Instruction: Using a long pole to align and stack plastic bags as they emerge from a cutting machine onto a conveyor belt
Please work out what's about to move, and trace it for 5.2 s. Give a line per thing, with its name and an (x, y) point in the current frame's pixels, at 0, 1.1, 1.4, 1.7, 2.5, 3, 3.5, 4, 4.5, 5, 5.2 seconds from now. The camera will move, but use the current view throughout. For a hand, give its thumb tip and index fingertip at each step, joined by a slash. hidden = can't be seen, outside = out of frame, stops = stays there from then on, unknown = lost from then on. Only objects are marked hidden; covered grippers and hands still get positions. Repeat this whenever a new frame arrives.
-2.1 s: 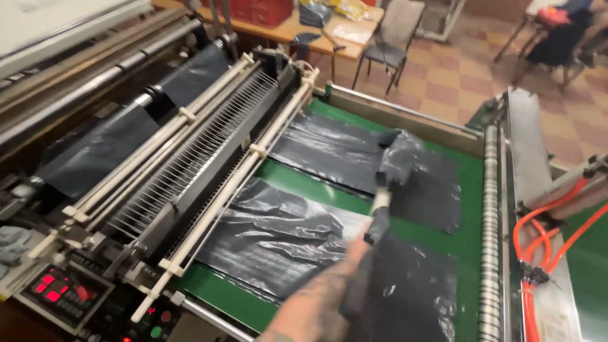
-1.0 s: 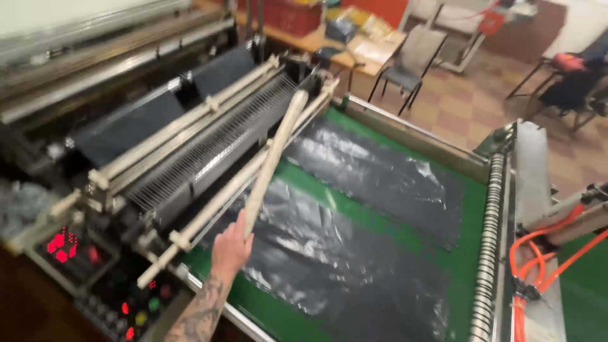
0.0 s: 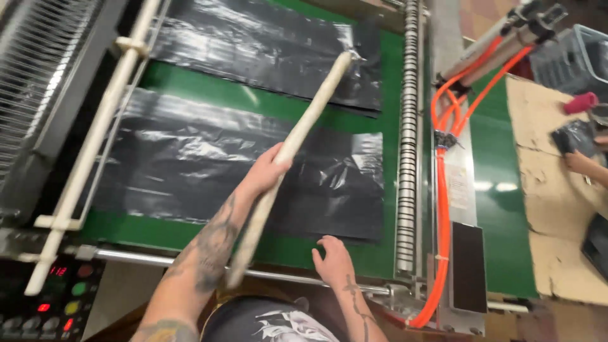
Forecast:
long cream-colored wrapped pole: (285, 157) (241, 132) (322, 149) (275, 170) (142, 140) (346, 154) (241, 191) (131, 164) (284, 146) (299, 181) (233, 206)
left hand: (288, 164)/(291, 146) (247, 143)/(236, 129) (331, 141)/(320, 127) (275, 187)/(271, 158) (159, 167)/(131, 144) (349, 160)/(345, 148) (243, 221)/(230, 194) (154, 196)/(122, 178) (293, 146)/(279, 127) (300, 194)/(294, 169) (231, 229)/(223, 201)
right hand: (315, 249)/(318, 242) (315, 251)/(320, 243) (316, 251)/(320, 245) (314, 259)/(318, 258) (315, 262)/(323, 252) (321, 263)/(326, 253) (316, 258)/(321, 257) (311, 261)/(320, 252) (318, 259)/(323, 256) stops

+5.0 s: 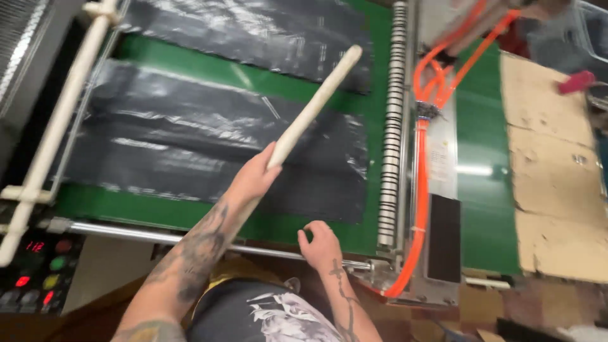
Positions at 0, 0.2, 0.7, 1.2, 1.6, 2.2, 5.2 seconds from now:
long cream-colored wrapped pole: (279, 154) (211, 179) (98, 130) (249, 107) (299, 142) (127, 166) (296, 125)
left hand: (281, 167)/(275, 142) (210, 202)/(200, 173) (116, 155)/(87, 130) (255, 116)/(242, 98) (306, 150)/(302, 131) (143, 198)/(118, 176) (301, 132)/(288, 115)
right hand: (300, 232)/(305, 229) (301, 230)/(305, 227) (295, 234)/(307, 225) (301, 233)/(310, 225) (304, 230)/(311, 227) (298, 234)/(310, 225) (327, 337)/(330, 335)

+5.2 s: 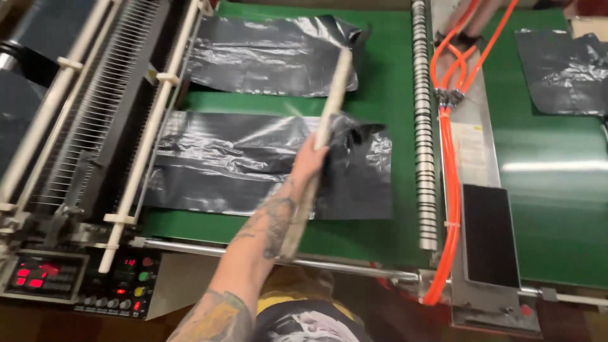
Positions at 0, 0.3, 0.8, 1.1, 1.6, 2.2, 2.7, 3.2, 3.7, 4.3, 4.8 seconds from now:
long cream-colored wrapped pole: (321, 141) (323, 153) (213, 200) (213, 207) (187, 193) (271, 137) (295, 174) (177, 183) (201, 146) (310, 164) (181, 184)
left hand: (325, 146)/(314, 132) (326, 160)/(327, 145) (217, 235)/(203, 216) (218, 233)/(202, 216) (197, 219)/(181, 202) (271, 148)/(260, 133) (291, 192)/(286, 170) (188, 211)/(169, 197) (211, 167)/(194, 149) (310, 179)/(304, 159) (193, 207)/(175, 193)
right hand: (333, 338)/(337, 336) (327, 277)/(333, 270) (329, 259)/(344, 274) (321, 237)/(334, 226) (320, 243)/(333, 232) (323, 243)/(333, 234) (322, 235)/(331, 231) (325, 239)/(332, 229) (326, 239)/(333, 230) (327, 236)/(333, 229) (326, 232)/(336, 216)

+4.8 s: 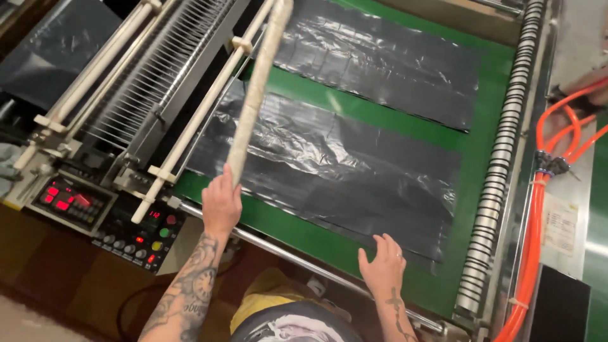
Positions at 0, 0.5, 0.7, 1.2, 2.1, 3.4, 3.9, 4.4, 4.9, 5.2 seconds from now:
long cream-colored wrapped pole: (237, 160) (235, 138) (315, 146) (372, 187) (232, 135) (239, 167) (253, 130) (387, 166) (259, 163) (223, 153)
left hand: (242, 186)/(229, 167) (240, 164)/(228, 142) (319, 160)/(309, 140) (365, 205)/(368, 177) (240, 158)/(225, 138) (241, 193)/(230, 173) (256, 155)/(248, 132) (393, 173)/(385, 151) (256, 191)/(250, 168) (231, 178)/(215, 158)
right hand: (362, 252)/(376, 238) (357, 258)/(371, 241) (358, 262)/(372, 245) (361, 258)/(367, 251) (359, 255)/(367, 245) stops

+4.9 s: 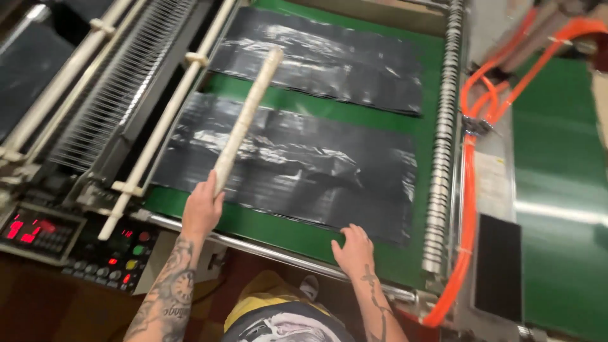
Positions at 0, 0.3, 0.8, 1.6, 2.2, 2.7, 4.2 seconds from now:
long cream-colored wrapped pole: (224, 166) (187, 161) (237, 145) (239, 168) (182, 155) (338, 145) (267, 137)
left hand: (224, 193)/(215, 171) (198, 184)/(179, 167) (246, 161)/(235, 142) (238, 193)/(230, 170) (193, 175)/(175, 156) (342, 154)/(332, 134) (275, 145)/(266, 131)

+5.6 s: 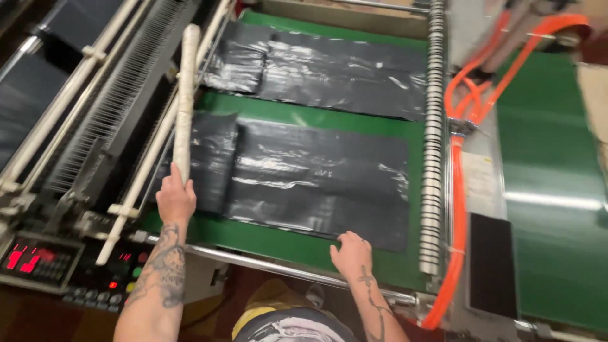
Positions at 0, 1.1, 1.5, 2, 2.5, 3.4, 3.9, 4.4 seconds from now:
long cream-colored wrapped pole: (181, 161) (215, 184) (178, 171) (207, 185) (212, 206) (213, 203) (191, 152) (345, 144)
left hand: (194, 181)/(176, 163) (219, 209)/(206, 188) (194, 189)/(171, 176) (211, 206)/(196, 187) (216, 231)/(202, 215) (216, 228)/(203, 212) (201, 171)/(184, 154) (350, 141)/(342, 130)
right hand: (332, 246)/(339, 240) (331, 249)/(339, 237) (331, 249)/(339, 239) (333, 262)/(341, 264) (340, 269)/(354, 290) (340, 269)/(352, 288) (335, 268)/(347, 288) (328, 268)/(340, 283)

